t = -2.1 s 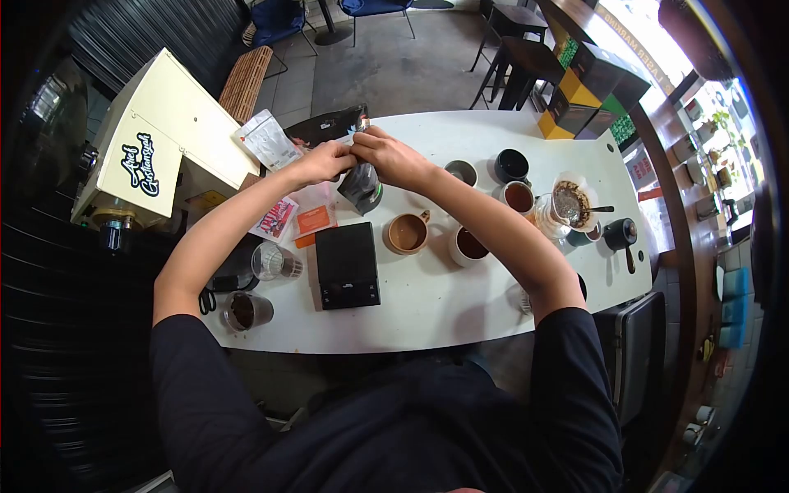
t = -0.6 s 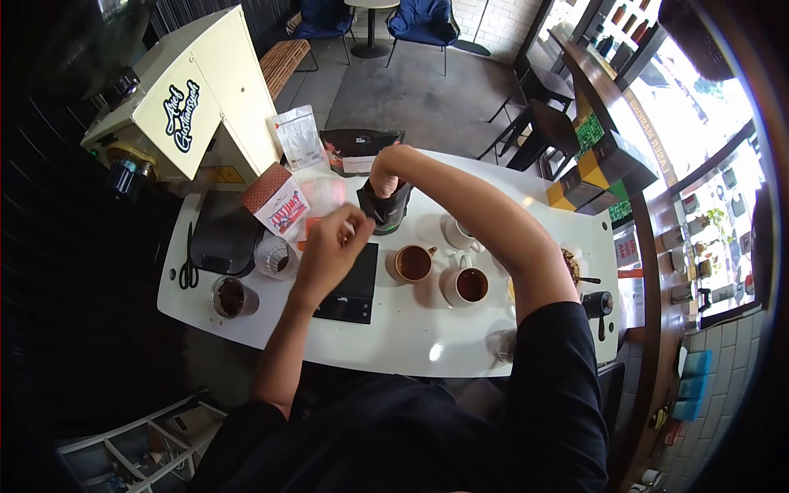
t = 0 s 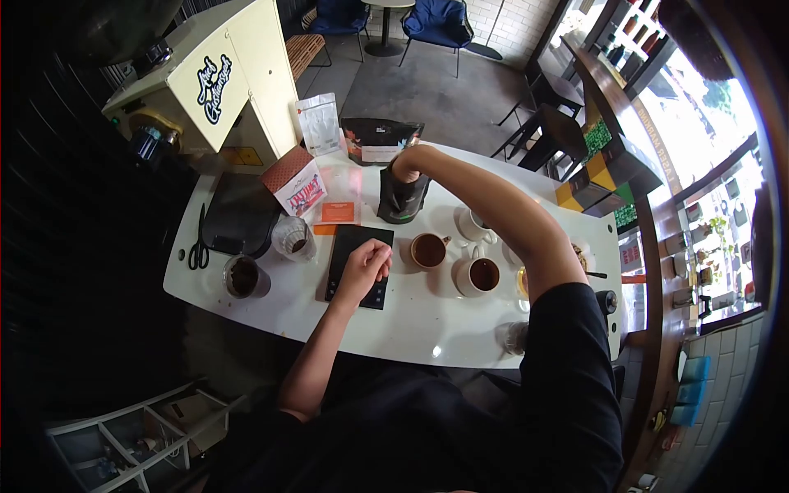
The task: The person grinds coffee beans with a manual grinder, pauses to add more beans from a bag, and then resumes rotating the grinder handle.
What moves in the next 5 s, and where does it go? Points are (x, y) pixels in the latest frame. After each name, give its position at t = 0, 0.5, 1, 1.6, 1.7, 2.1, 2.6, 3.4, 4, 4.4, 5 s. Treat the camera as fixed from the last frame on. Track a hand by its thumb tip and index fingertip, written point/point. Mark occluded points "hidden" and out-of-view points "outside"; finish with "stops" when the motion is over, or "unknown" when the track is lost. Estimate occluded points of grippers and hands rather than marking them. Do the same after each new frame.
black Bismo coffee bean bag: (402, 196) (406, 182) (421, 278) (440, 314) (440, 310) (428, 311) (386, 315) (443, 346) (484, 387) (508, 395) (519, 411)
left hand: (389, 248)/(391, 257) (364, 226)/(376, 229) (335, 260)/(387, 232) (346, 270)/(411, 237) (344, 271)/(408, 237) (351, 276)/(405, 252) (346, 293)/(393, 282) (391, 326)/(426, 325) (499, 422)/(510, 356) (518, 426)/(519, 357) (521, 431)/(531, 378)
right hand: (405, 198)/(400, 199) (417, 182)/(405, 176) (469, 321)/(475, 312) (494, 374)/(484, 369) (493, 367)/(475, 360) (447, 357)/(420, 336) (400, 341)/(393, 335) (464, 369)/(460, 364) (515, 396)/(506, 393) (555, 400)/(543, 393) (557, 416)/(552, 420)

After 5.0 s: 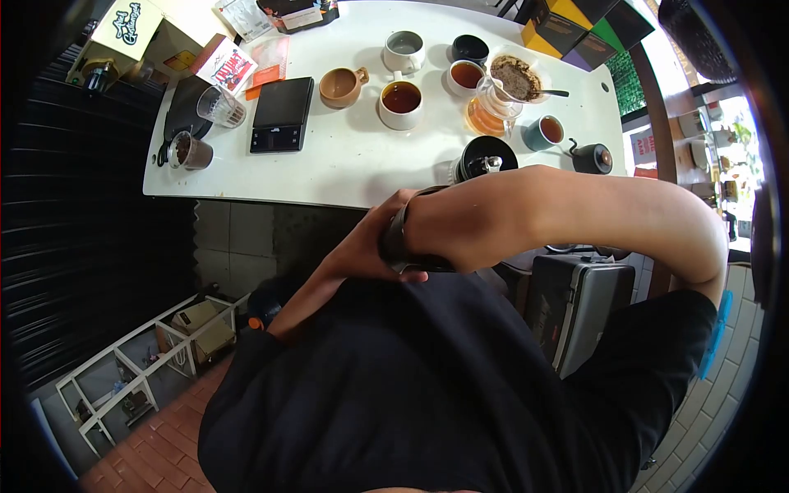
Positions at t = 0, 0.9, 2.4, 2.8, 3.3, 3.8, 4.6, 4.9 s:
black Bismo coffee bean bag: (397, 240) (412, 218) (414, 164) (413, 161) (414, 160) (423, 179) (428, 215) (420, 204)
left hand: (422, 285)/(426, 198) (431, 264)/(430, 178) (427, 205)/(433, 159) (426, 202)/(433, 155) (427, 202)/(434, 155) (430, 217)/(418, 143) (437, 254)/(461, 179) (434, 242)/(456, 163)
right hand: (454, 257)/(451, 266) (447, 218)/(429, 216) (482, 153)/(482, 149) (487, 154)/(483, 154) (494, 151)/(478, 145) (525, 117)/(517, 111) (479, 239)/(487, 232) (477, 223)/(477, 227)

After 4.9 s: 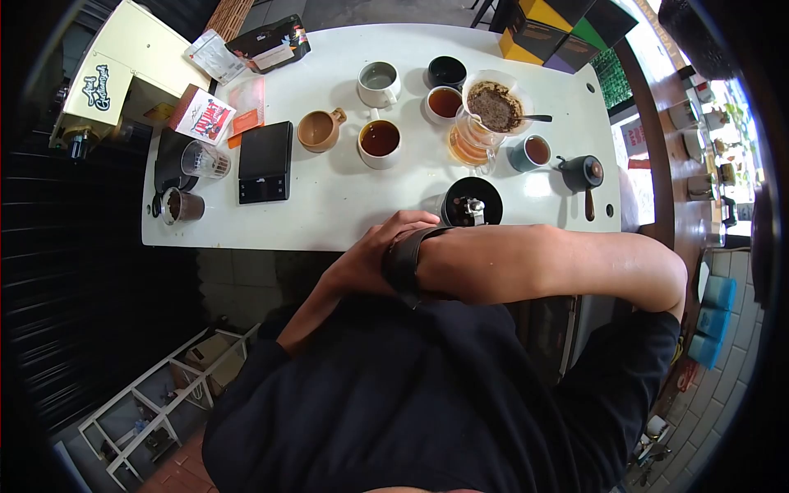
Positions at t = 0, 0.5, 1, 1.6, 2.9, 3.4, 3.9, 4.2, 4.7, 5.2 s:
black Bismo coffee bean bag: (403, 264) (388, 246) (373, 218) (383, 223) (388, 261) (391, 255) (401, 241) (389, 231) (411, 182) (386, 202)
left hand: (420, 295)/(434, 221) (415, 288)/(420, 207) (382, 269)/(376, 204) (388, 272)/(379, 201) (404, 289)/(414, 220) (405, 280)/(417, 217) (414, 274)/(404, 205) (402, 229)/(365, 167) (418, 199)/(342, 137) (390, 214)/(307, 180)
right hand: (455, 288)/(457, 289) (442, 264)/(420, 263) (503, 198)/(496, 192) (493, 207)/(489, 195) (434, 282)/(432, 277) (436, 285)/(435, 282) (468, 233)/(445, 225) (535, 205)/(528, 188) (500, 210)/(499, 199) (490, 212)/(488, 201)

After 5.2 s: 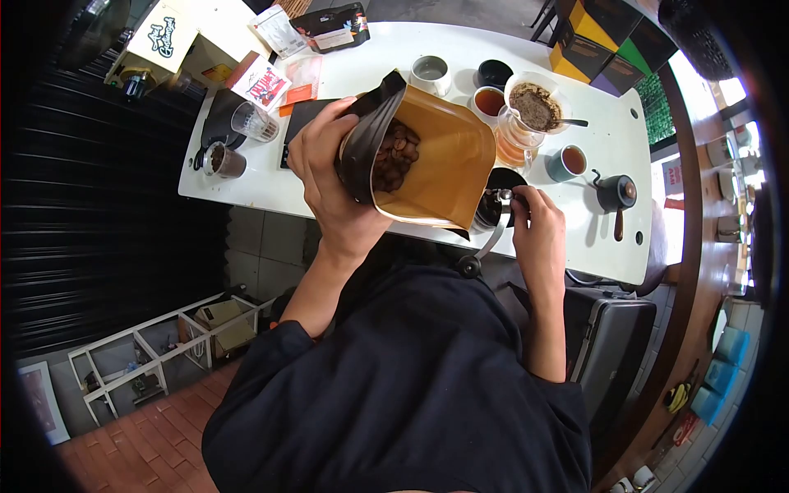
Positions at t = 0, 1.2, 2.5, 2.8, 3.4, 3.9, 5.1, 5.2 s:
black Bismo coffee bean bag: (417, 154) (397, 177) (378, 193) (373, 194) (388, 190) (377, 196) (314, 174) (315, 174)
left hand: (420, 171)/(348, 117) (398, 188)/(336, 143) (405, 208)/(369, 166) (406, 204)/(359, 155) (419, 202)/(380, 150) (410, 195)/(372, 144) (307, 239)/(337, 123) (309, 236)/(336, 123)
right hand: (519, 202)/(518, 191) (527, 200)/(524, 185) (416, 236)/(409, 238) (400, 211)/(384, 206) (435, 172)/(413, 160) (521, 175)/(509, 157) (518, 204)/(517, 195) (518, 204)/(517, 195)

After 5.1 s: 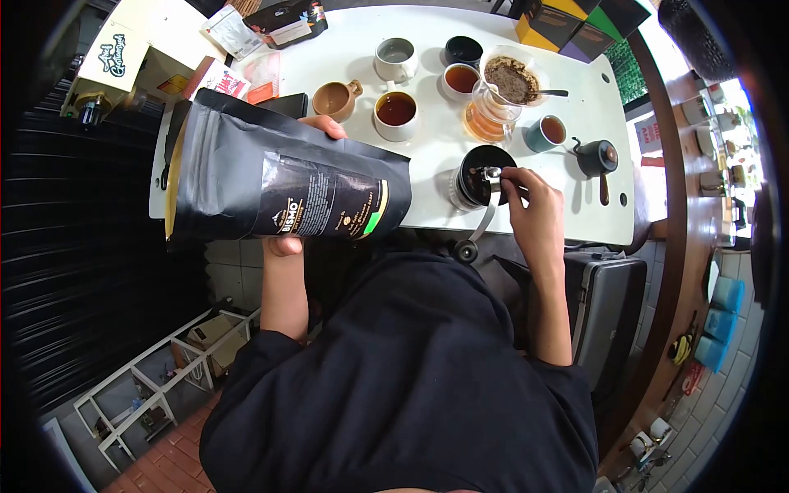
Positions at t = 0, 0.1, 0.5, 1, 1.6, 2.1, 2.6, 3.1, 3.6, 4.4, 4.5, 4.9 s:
black Bismo coffee bean bag: (293, 179) (294, 178) (292, 196) (329, 137) (296, 137) (357, 137) (416, 196) (421, 216) (423, 210) (357, 168) (355, 161) (362, 157)
left hand: (297, 255)/(310, 118) (299, 250)/(309, 118) (275, 296)/(349, 152) (290, 223)/(266, 121) (304, 200)/(301, 70) (314, 167)/(412, 114) (361, 225)/(451, 151) (365, 226)/(457, 205) (361, 217)/(458, 209) (288, 177)/(404, 154) (284, 170)/(401, 144) (287, 160)/(407, 132)
right hand: (507, 182)/(505, 173) (507, 181)/(505, 172) (397, 273)/(411, 156) (391, 203)/(432, 146) (383, 219)/(396, 179) (475, 145)/(478, 91) (490, 134)/(469, 145) (496, 184)/(485, 188) (471, 183)/(464, 184) (520, 147)/(512, 145) (522, 156)/(516, 153) (512, 175)/(505, 167)

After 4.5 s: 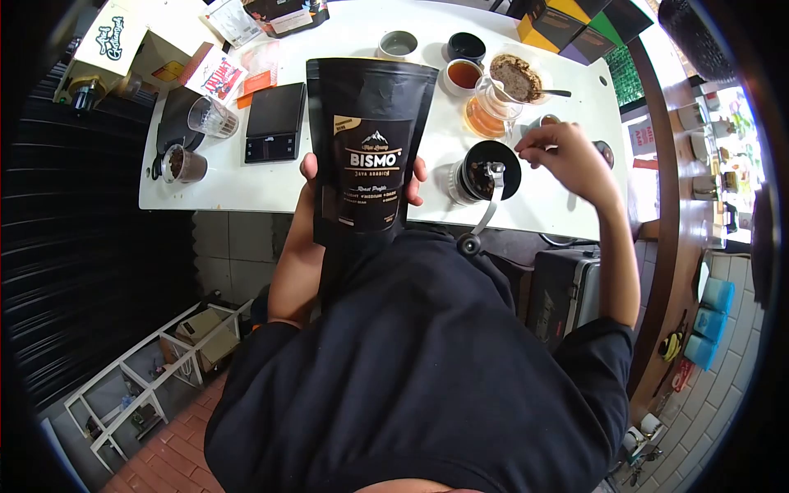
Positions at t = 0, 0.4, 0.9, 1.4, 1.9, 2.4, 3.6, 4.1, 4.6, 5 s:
black Bismo coffee bean bag: (367, 150) (373, 147) (353, 156) (377, 157) (318, 178) (253, 172) (216, 127) (208, 120) (215, 120) (246, 132)
left hand: (294, 157)/(412, 135) (296, 146)/(418, 123) (273, 163)/(398, 133) (293, 167)/(422, 136) (248, 209)/(375, 151) (204, 204)/(314, 157) (202, 130)/(199, 123) (197, 111)/(189, 113) (205, 115)/(196, 114) (246, 132)/(233, 125)
right hand: (527, 153)/(521, 150) (516, 172)/(509, 163) (519, 163)/(508, 154) (454, 84)/(440, 66) (366, 89)/(373, 98) (277, 111)/(289, 106) (239, 110)/(238, 99) (243, 117)/(242, 103) (243, 119)/(241, 107) (263, 128)/(265, 117)

